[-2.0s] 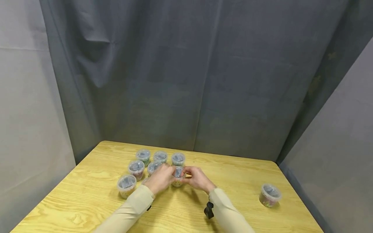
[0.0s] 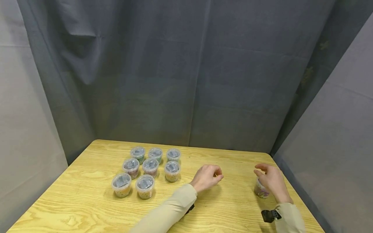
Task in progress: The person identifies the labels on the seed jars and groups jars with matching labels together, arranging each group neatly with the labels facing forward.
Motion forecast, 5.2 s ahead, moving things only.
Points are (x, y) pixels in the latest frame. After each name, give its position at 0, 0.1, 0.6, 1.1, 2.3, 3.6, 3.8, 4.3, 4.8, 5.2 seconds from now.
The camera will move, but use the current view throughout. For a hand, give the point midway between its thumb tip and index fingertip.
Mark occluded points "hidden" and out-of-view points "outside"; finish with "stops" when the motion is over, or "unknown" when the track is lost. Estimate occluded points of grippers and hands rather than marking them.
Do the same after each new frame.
clear lidded seed jar with purple label: (262, 188) (262, 188) (262, 188) (264, 187) (232, 170) (201, 166) (202, 165) stops
left hand: (227, 175) (232, 176) (257, 183) (261, 187) (230, 169) (207, 167) (206, 165) (207, 166) (207, 165) (206, 163)
right hand: (258, 167) (263, 169) (270, 177) (265, 180) (238, 164) (212, 164) (215, 163) stops

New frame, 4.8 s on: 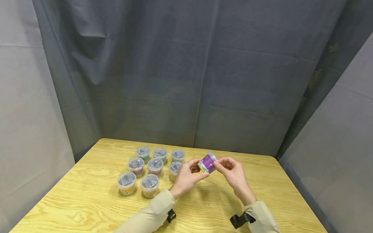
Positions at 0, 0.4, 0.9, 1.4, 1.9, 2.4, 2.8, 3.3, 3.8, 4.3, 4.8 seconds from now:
clear lidded seed jar with orange label: (175, 170) (175, 170) (175, 170) (175, 170) (175, 170) (175, 170) (175, 170) (178, 176) (177, 183) (174, 186) (174, 186)
clear lidded seed jar with purple label: (207, 164) (208, 163) (207, 163) (204, 164) (196, 166) (191, 162) (190, 161) (191, 161) (186, 167) (179, 168) (176, 169)
left hand: (212, 166) (211, 164) (210, 163) (206, 162) (199, 157) (194, 156) (193, 154) (194, 155) (189, 162) (183, 165) (181, 169)
right hand: (220, 162) (221, 162) (220, 161) (216, 163) (208, 164) (199, 163) (198, 161) (199, 162) (195, 168) (188, 171) (185, 171)

